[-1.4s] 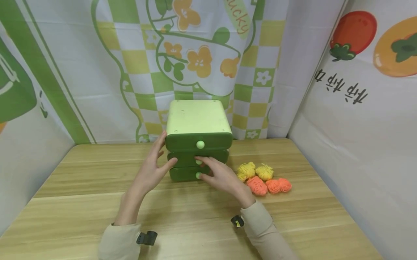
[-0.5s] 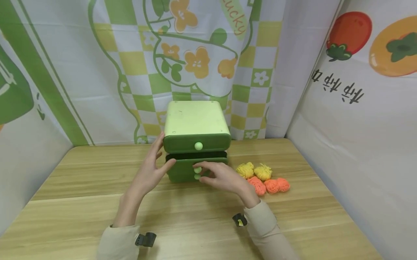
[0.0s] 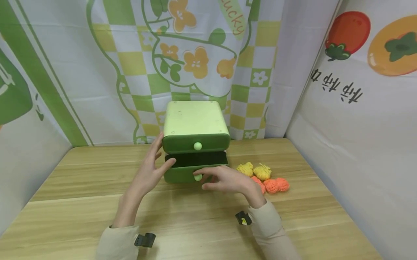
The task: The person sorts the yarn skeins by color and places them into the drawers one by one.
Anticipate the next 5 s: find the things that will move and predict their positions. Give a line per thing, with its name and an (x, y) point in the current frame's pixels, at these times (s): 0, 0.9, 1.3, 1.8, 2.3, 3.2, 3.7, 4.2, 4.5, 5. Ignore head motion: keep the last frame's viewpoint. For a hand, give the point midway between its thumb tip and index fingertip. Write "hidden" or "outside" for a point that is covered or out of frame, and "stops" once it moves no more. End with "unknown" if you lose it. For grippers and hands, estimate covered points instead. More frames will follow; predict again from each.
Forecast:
right hand: (192, 180) (193, 187) (200, 182) (213, 169) (225, 162) (239, 161) (241, 166) (244, 173) (245, 177) (247, 182)

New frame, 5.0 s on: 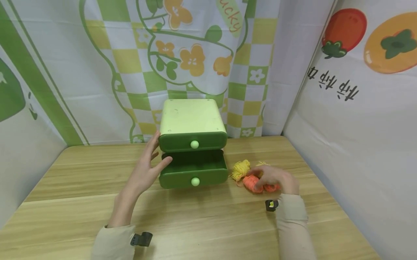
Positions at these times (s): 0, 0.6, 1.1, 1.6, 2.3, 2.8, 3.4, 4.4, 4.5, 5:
plump orange yarn skein: (253, 183) (252, 185) (252, 185) (252, 183) (248, 178) (247, 175) (243, 167) (228, 158) (225, 158) (216, 158)
right hand: (244, 181) (243, 181) (242, 181) (243, 179) (240, 175) (239, 172) (235, 165) (222, 157) (220, 157) (210, 158)

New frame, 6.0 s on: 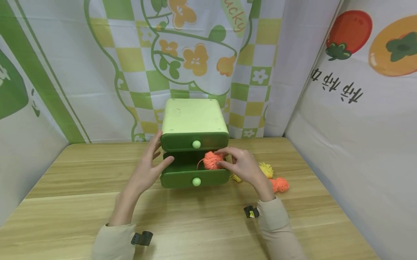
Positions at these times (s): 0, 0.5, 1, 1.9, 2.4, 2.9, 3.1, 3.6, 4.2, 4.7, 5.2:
right hand: (210, 158) (212, 159) (219, 157) (238, 160) (253, 163) (262, 170) (262, 172) (266, 179) (267, 183) (266, 181) (265, 179)

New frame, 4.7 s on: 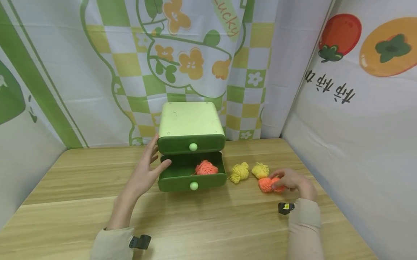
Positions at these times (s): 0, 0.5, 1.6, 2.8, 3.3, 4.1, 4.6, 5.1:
narrow-waisted orange yarn skein: (272, 185) (271, 183) (252, 168) (210, 162) (196, 166) (190, 167) (185, 169) (185, 169)
right hand: (263, 182) (262, 180) (244, 166) (205, 162) (190, 167) (185, 168) stops

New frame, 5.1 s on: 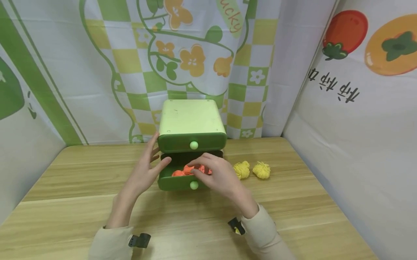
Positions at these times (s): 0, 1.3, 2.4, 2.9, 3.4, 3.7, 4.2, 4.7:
green middle drawer: (193, 181) (192, 180) (192, 171) (192, 166) (193, 162) (192, 161) stops
right hand: (185, 169) (192, 191) (191, 178) (190, 174) (190, 170) (190, 168) stops

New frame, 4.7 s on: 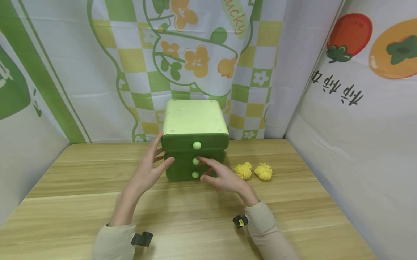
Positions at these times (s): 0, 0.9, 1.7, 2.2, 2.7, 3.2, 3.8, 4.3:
green bottom drawer: (194, 173) (194, 173) (194, 173) (194, 174) (194, 174) (194, 178) (195, 188) (194, 194)
right hand: (194, 166) (193, 176) (190, 178) (192, 179) (191, 179) (192, 184) (196, 195) (194, 204)

